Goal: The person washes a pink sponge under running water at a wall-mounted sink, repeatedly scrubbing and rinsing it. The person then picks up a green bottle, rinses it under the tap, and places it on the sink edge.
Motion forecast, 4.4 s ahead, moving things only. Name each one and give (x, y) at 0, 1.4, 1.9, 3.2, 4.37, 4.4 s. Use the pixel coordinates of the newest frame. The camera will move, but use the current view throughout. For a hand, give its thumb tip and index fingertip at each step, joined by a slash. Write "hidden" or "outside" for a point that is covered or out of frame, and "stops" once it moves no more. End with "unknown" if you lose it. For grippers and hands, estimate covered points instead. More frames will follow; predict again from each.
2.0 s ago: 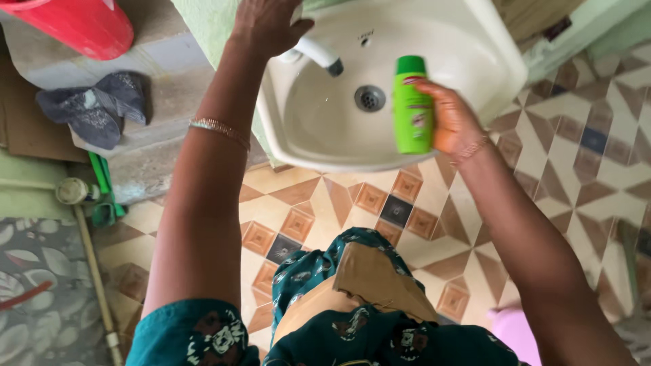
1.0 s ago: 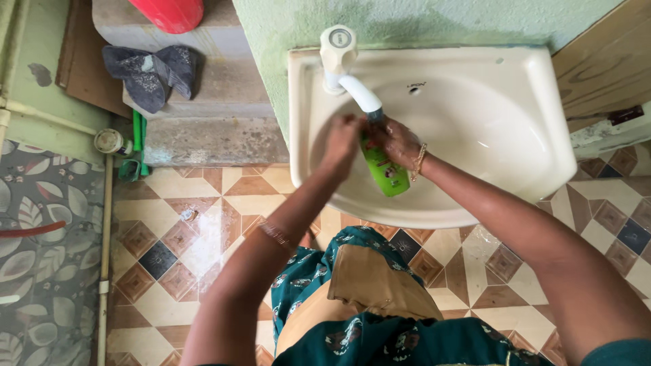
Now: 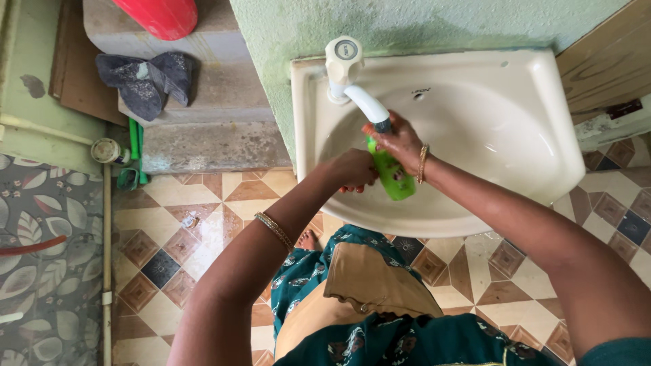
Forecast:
green bottle: (391, 168) (432, 152) (458, 132) (459, 120) (516, 96) (527, 85)
white tap knob: (345, 54) (358, 46) (354, 48) (350, 55) stops
left hand: (382, 175)/(370, 181) (364, 67)/(347, 42) (382, 60)/(345, 32) (440, 138)/(435, 110) (491, 88)/(483, 67) (489, 85)/(479, 65)
right hand: (372, 133)/(374, 127) (409, 141)/(426, 132) (464, 83)/(463, 90) (446, 146)/(460, 102) (488, 114)/(504, 88) (506, 101)/(524, 77)

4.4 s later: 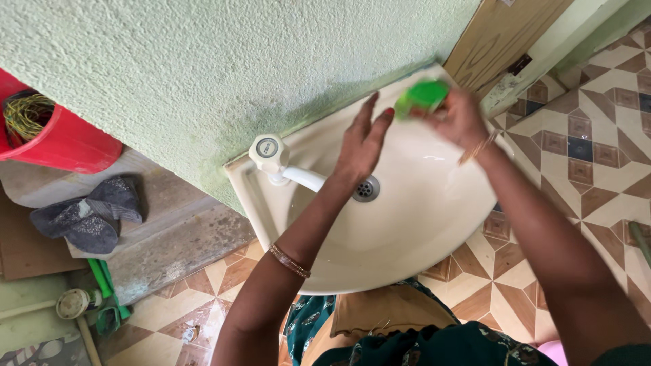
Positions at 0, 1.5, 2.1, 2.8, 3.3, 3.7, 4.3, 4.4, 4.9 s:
green bottle: (421, 99) (437, 54) stops
white tap knob: (267, 149) (267, 149) (251, 148) (254, 134) (255, 130) (255, 130) (263, 131) (259, 135) (274, 139)
left hand: (391, 115)/(377, 97) (403, 165)/(403, 146) (280, 139)/(265, 131) (263, 120)/(248, 115) (246, 119)/(252, 112) (290, 135)/(251, 126) (278, 158)/(273, 121) (285, 151)/(270, 121) (304, 133)/(293, 130)
right hand: (412, 115)/(416, 92) (466, 98)/(464, 99) (359, 170)/(352, 166) (318, 177)/(319, 176) (268, 105)/(261, 104) (316, 169)/(324, 174) (357, 179)/(353, 182) (360, 164)/(351, 163) (386, 183)/(378, 168)

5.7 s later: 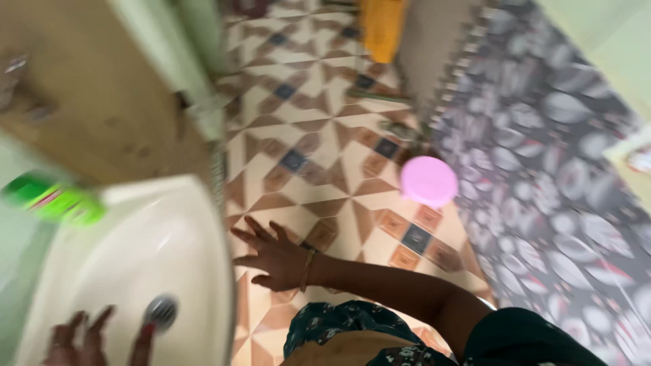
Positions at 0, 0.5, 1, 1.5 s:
left hand: (144, 328)/(107, 315) (320, 209)/(314, 183) (448, 143)/(447, 124) (514, 141)/(518, 125)
right hand: (255, 287)/(233, 265) (366, 219)/(360, 199) (481, 196)/(482, 182) (516, 198)/(521, 185)

